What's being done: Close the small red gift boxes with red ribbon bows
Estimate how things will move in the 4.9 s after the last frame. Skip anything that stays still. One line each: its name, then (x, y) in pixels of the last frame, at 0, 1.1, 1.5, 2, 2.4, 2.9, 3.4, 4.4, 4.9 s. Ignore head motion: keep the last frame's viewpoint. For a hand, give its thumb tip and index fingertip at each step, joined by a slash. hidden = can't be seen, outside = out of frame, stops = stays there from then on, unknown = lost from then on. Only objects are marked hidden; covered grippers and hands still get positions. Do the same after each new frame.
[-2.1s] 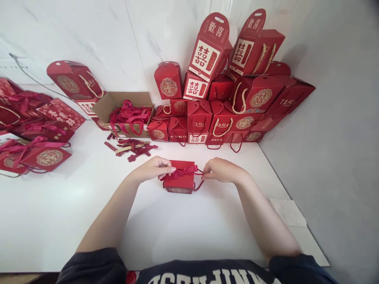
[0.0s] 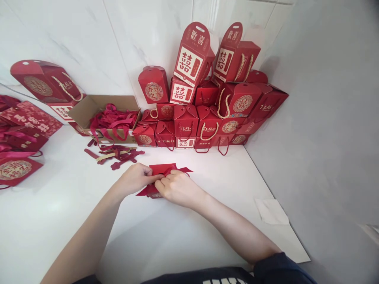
small red gift box with red cord handles: (162, 179) (162, 175) (164, 177) (166, 183) (165, 184) (166, 188) stops
red satin ribbon: (161, 177) (162, 173) (166, 174) (164, 180) (164, 181) (168, 184) stops
left hand: (161, 177)/(144, 182) (160, 173)/(146, 180) (165, 175)/(149, 182) (163, 188)/(149, 186) (163, 191)/(151, 189) (165, 185)/(154, 187) (169, 185)/(168, 183) (164, 186)/(154, 189) (161, 192)/(153, 187)
right hand: (160, 186)/(163, 186) (155, 188)/(155, 189) (154, 208)/(155, 209) (178, 162)/(179, 165) (170, 178)/(176, 184) (175, 184)/(179, 188) (174, 181)/(179, 184) (176, 181)/(179, 184) (179, 178)/(183, 182)

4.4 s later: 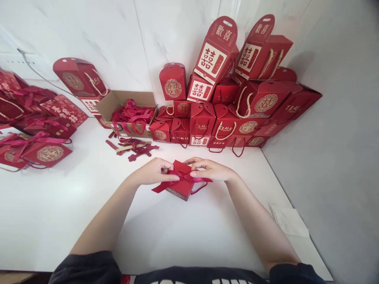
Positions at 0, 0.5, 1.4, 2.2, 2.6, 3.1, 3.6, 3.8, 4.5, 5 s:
left hand: (179, 179)/(168, 181) (175, 184)/(167, 179) (183, 175)/(167, 178) (184, 182)/(168, 179) (175, 179)/(168, 177) (174, 184)/(166, 177) (177, 183)/(164, 177) (176, 181)/(165, 176) (175, 183)/(163, 177) (172, 183)/(161, 175)
right hand: (191, 175)/(193, 179) (193, 173)/(197, 177) (201, 180)/(202, 179) (195, 196)/(193, 201) (211, 166)/(207, 165) (187, 175)/(190, 177) stops

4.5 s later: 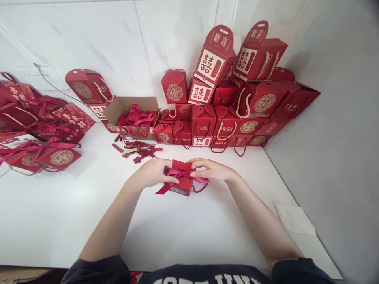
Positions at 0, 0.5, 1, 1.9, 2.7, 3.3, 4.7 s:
small red gift box with red cord handles: (181, 178) (181, 178) (181, 178) (176, 180) (114, 174) (60, 169) (60, 169)
red satin ribbon: (180, 174) (181, 174) (185, 174) (176, 178) (110, 169) (50, 161) (50, 161)
left hand: (179, 182)/(168, 176) (176, 182)/(166, 175) (187, 175)/(166, 173) (163, 159)/(160, 157) unknown
right hand: (191, 175)/(195, 177) (191, 174)/(193, 176) (188, 157)/(190, 169) (193, 161)/(191, 164) (210, 166)/(206, 164) (225, 155)/(220, 154) (239, 135)/(237, 131)

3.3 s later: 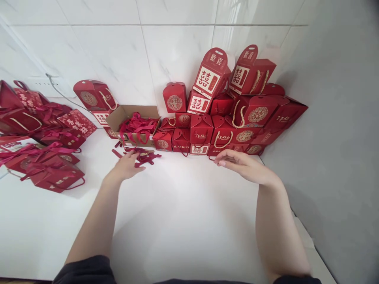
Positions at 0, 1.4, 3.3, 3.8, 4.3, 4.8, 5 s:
red satin ribbon: hidden hidden (138, 130) (140, 125) (198, 162) (224, 188) (237, 212)
right hand: (221, 163)/(217, 162) (235, 144)/(233, 140) (240, 144)/(236, 144) (232, 146)/(229, 145) (202, 158)/(196, 163) (249, 133)/(245, 134) (280, 129)/(281, 128)

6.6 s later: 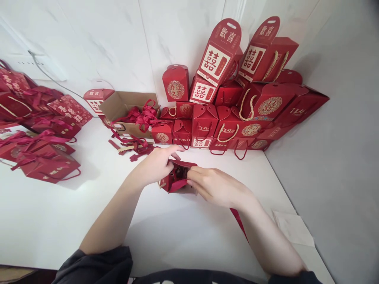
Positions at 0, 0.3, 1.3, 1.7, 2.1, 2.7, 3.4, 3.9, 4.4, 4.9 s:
small red gift box with gold rope handles: (179, 177) (175, 177) (178, 179) (182, 168) (180, 172) (181, 175) (181, 175) (181, 173) (182, 173) (175, 172)
red satin ribbon: (184, 184) (185, 191) (196, 190) (233, 214) (226, 200) (213, 188) (207, 188) (206, 191) (206, 189) (214, 188)
left hand: (168, 165)/(185, 154) (167, 162)/(184, 159) (181, 163)/(187, 164) (179, 152)/(172, 167) (182, 159)/(177, 155) (191, 160)/(191, 164) (185, 160)/(185, 163) (176, 163)/(179, 161) (186, 169)/(185, 173) (174, 151)/(170, 154)
right hand: (190, 183)/(194, 188) (193, 193)/(195, 199) (202, 190)/(206, 199) (197, 186)/(197, 193) (190, 170)/(189, 177) (194, 169)/(198, 177) (194, 163)/(195, 175) (191, 173)/(195, 186) (188, 172)/(189, 183) (208, 189)/(208, 192)

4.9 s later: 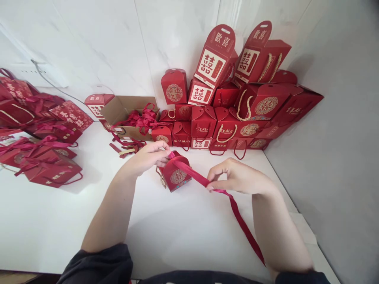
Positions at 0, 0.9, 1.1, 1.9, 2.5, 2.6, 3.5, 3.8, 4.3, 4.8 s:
small red gift box with gold rope handles: (176, 173) (189, 183) (189, 184) (210, 191) (210, 189) (213, 190) (221, 191) (223, 193) (223, 192) (226, 190)
red satin ribbon: (214, 188) (201, 209) (202, 211) (222, 212) (223, 209) (224, 209) (232, 210) (234, 213) (234, 215) (221, 178)
left hand: (174, 152)/(171, 155) (187, 176)/(184, 165) (186, 173)/(183, 176) (203, 178)/(206, 174) (205, 176)/(207, 171) (207, 176)/(208, 172) (211, 177)/(208, 176) (215, 177)/(209, 179) (209, 170)/(207, 173) (174, 155)/(172, 151)
right hand: (208, 188)/(209, 191) (195, 171)/(195, 174) (198, 172)/(199, 174) (211, 170)/(214, 169) (210, 167)/(212, 167) (214, 166)/(214, 166) (219, 170)/(218, 170) (216, 174)/(216, 173) (218, 174)/(216, 171) (253, 175)/(249, 176)

